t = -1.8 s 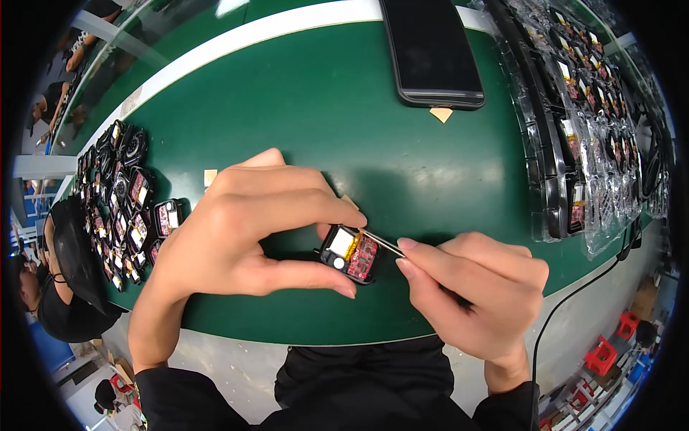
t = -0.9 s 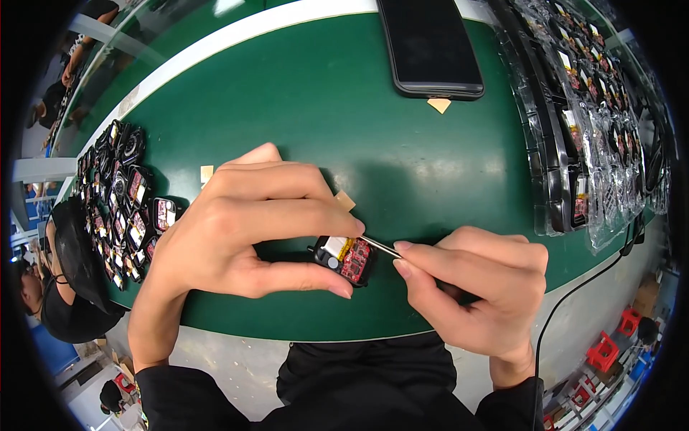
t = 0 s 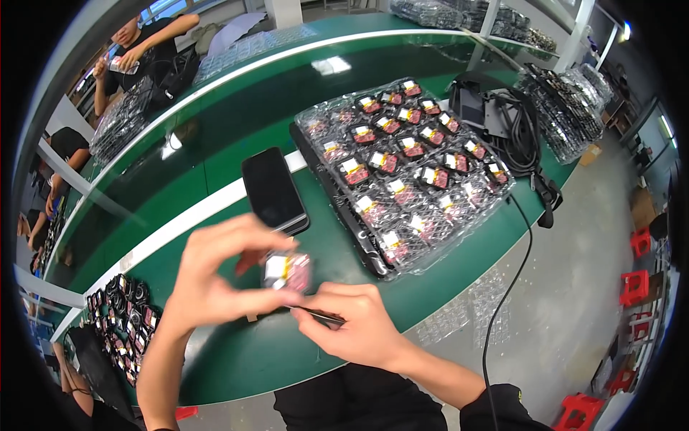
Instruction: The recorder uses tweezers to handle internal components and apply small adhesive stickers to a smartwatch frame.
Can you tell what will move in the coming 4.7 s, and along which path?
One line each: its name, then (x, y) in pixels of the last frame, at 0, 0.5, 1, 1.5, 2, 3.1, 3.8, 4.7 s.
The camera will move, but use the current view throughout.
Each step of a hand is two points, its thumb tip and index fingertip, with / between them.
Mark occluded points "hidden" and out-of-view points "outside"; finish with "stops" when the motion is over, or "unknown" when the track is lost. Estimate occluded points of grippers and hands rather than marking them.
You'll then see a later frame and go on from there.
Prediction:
metal tweezers: (315, 314) (316, 312) (312, 319) (316, 313) (315, 311) (309, 321) (308, 323) (302, 325)
open black smartwatch frame: (286, 272) (474, 189) stops
open black smartwatch frame: hidden hidden hidden (140, 296) (150, 270) (272, 326) (271, 329) (267, 331)
left hand: (299, 298)/(291, 249) (470, 203)/(476, 168) (156, 261)/(148, 245) (144, 312)/(141, 284) (147, 270)/(150, 258) (270, 347)/(265, 306) (273, 355)/(264, 309) (266, 356)/(262, 314)
right hand: (299, 313)/(297, 303) (298, 310)/(291, 297) (304, 322)/(299, 311) (306, 314)/(303, 303) (308, 311)/(306, 302) (309, 320)/(303, 310) (307, 325)/(298, 315) (306, 326)/(294, 317)

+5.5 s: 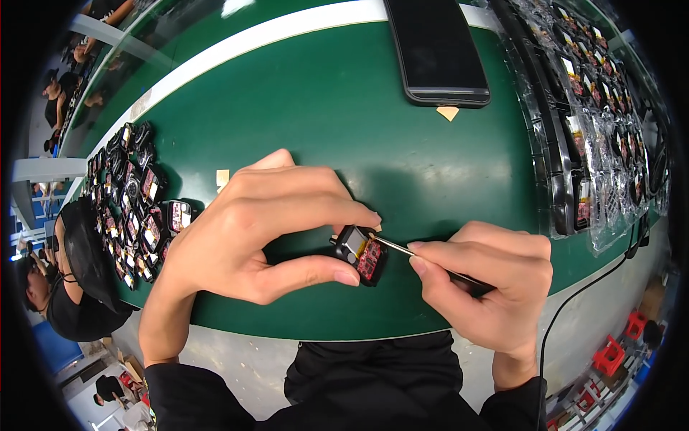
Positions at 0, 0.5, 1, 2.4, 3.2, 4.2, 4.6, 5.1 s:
metal tweezers: (426, 262) (425, 265) (420, 268) (450, 224) hidden (453, 236) (449, 242) (453, 236)
open black smartwatch frame: (361, 254) (361, 260) (358, 260) (617, 164) (624, 189) stops
open black smartwatch frame: (181, 215) (181, 215) (181, 215) (181, 215) (181, 215) (190, 213) (194, 212) (333, 220)
left hand: (345, 295)/(362, 221) (350, 300)/(366, 229) (349, 304)/(360, 231) (597, 204)/(621, 144) (581, 205)/(579, 192) (281, 205)/(269, 153) (204, 230)/(199, 186) (334, 256)/(342, 178)
right hand: (424, 258)/(419, 248) (420, 261)/(418, 249) (417, 269)/(416, 253) (437, 222)/(436, 203) (413, 239)/(415, 200) (434, 231)/(434, 213) (437, 235)/(438, 215) (439, 228)/(443, 211)

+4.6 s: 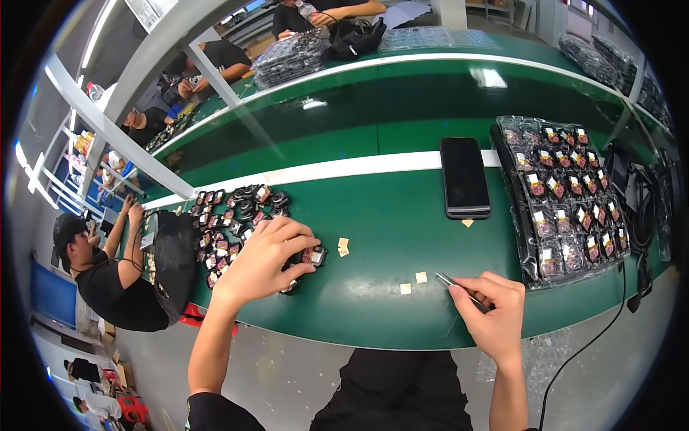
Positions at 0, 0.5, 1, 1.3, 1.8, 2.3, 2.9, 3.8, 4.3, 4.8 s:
metal tweezers: (463, 293) (465, 290) (464, 296) (453, 305) (450, 303) (444, 302) (445, 307) (458, 303) (460, 295) (458, 288)
open black smartwatch frame: (312, 256) (401, 274) (411, 287) (415, 298) (412, 298) (412, 298) (407, 303) (405, 299) (429, 263) (563, 217)
left hand: (311, 272)/(317, 243) (395, 299)/(408, 253) (398, 308)/(414, 270) (401, 322)/(420, 282) (401, 325)/(413, 280) (399, 324)/(410, 280) (391, 327)/(406, 286) (392, 323)/(408, 286) (428, 285)/(443, 242) (528, 220)/(544, 208)
right hand: (456, 289)/(457, 278) (458, 285)/(460, 275) (457, 292)/(460, 281) (449, 303)/(448, 295) (447, 306)/(447, 293) (442, 303)/(442, 290) (444, 309)/(443, 296) (450, 304)/(446, 292) (451, 288)/(453, 278) (447, 286)/(447, 278)

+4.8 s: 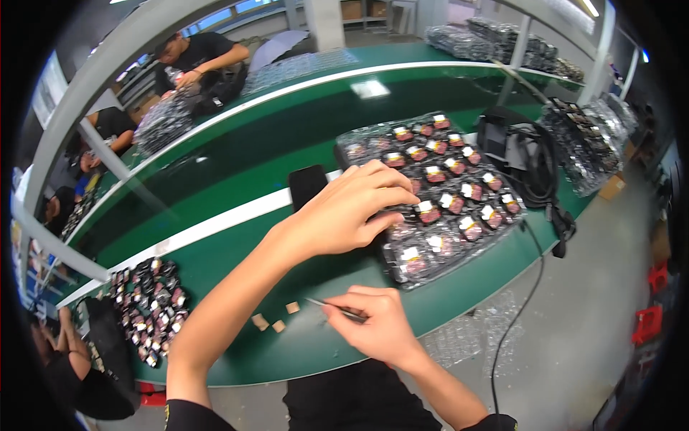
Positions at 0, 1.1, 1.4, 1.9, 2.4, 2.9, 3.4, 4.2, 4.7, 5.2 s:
metal tweezers: (339, 309) (342, 314) (346, 311) (347, 311) (347, 317) (346, 324) (338, 322) (333, 320) (336, 324) (339, 326)
open black smartwatch frame: hidden (180, 246) (263, 281) (264, 290) (278, 298) (299, 318) (299, 319) (297, 317) (296, 322) (297, 325)
left hand: (392, 227)/(408, 209) (191, 260)/(188, 234) (279, 299)/(285, 262) (282, 324)/(284, 274) (285, 328)/(291, 286) (303, 347)/(306, 307) (300, 349)/(304, 307) (299, 349)/(299, 306) (293, 355)/(299, 312) (297, 354)/(299, 318)

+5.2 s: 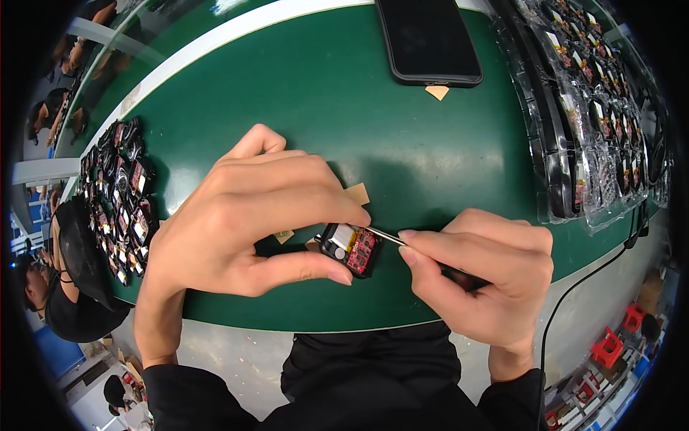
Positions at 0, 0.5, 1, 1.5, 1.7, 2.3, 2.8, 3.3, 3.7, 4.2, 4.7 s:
metal tweezers: (424, 253) (420, 252) (418, 255) (442, 243) (441, 249) (439, 200) (444, 206) (449, 212) (448, 212) (448, 224) (447, 241)
open black smartwatch frame: (351, 248) (348, 244) (346, 247) (344, 236) (327, 229) outside outside stops
open black smartwatch frame: hidden hidden hidden hidden hidden hidden hidden (109, 104) (109, 97) (313, 167) (334, 191)
left hand: (335, 295)/(347, 223) (333, 291)/(347, 217) (329, 292)/(342, 220) (329, 269)/(348, 206) (314, 248)/(320, 190) outside (290, 4)/outside (123, 105)/(107, 99) (120, 85)/(108, 82) (306, 211)/(339, 100) (322, 231)/(335, 160)
right hand: (417, 251)/(416, 236) (414, 248)/(412, 235) (413, 255)/(413, 241) (428, 234)/(428, 221) (418, 240)/(422, 223) (424, 197)/(421, 181) (405, 223)/(411, 206) (437, 206)/(441, 191) (436, 208)/(438, 198) (433, 217)/(437, 197) (428, 235)/(434, 214)

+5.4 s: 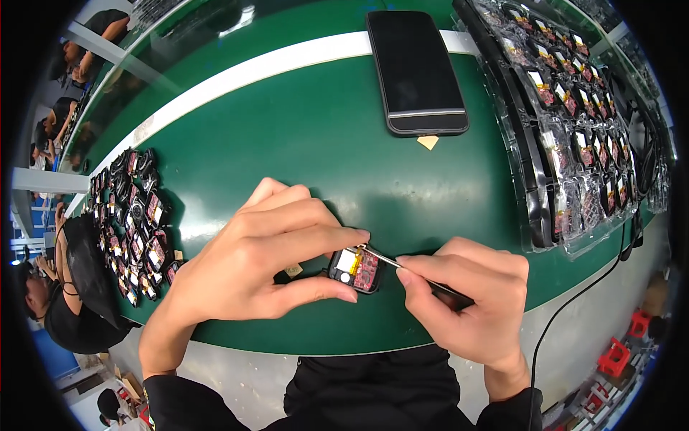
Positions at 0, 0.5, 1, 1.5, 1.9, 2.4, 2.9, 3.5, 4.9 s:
metal tweezers: (417, 276) (410, 275) (408, 279) (412, 286) (427, 275) (432, 271) (426, 259) (433, 269) (449, 262)
open black smartwatch frame: (356, 268) (355, 266) (348, 272) (348, 278) (344, 267) (343, 201) (477, 3) (498, 11) (498, 11)
left hand: (339, 306)/(356, 241) (341, 303)/(352, 235) (332, 315)/(345, 244) (335, 316)/(346, 256) (331, 302)/(348, 239) (338, 227)/(343, 164) (465, 16)/(480, 1) (177, 130)/(171, 113) (375, 265)/(402, 201)
right hand: (408, 276)/(407, 264) (407, 275)/(406, 256) (408, 276)/(406, 265) (407, 283)/(404, 271) (418, 271)/(415, 258) (415, 264)/(415, 248) (416, 253)/(414, 235) (417, 267)/(418, 248) (429, 252)/(434, 233)

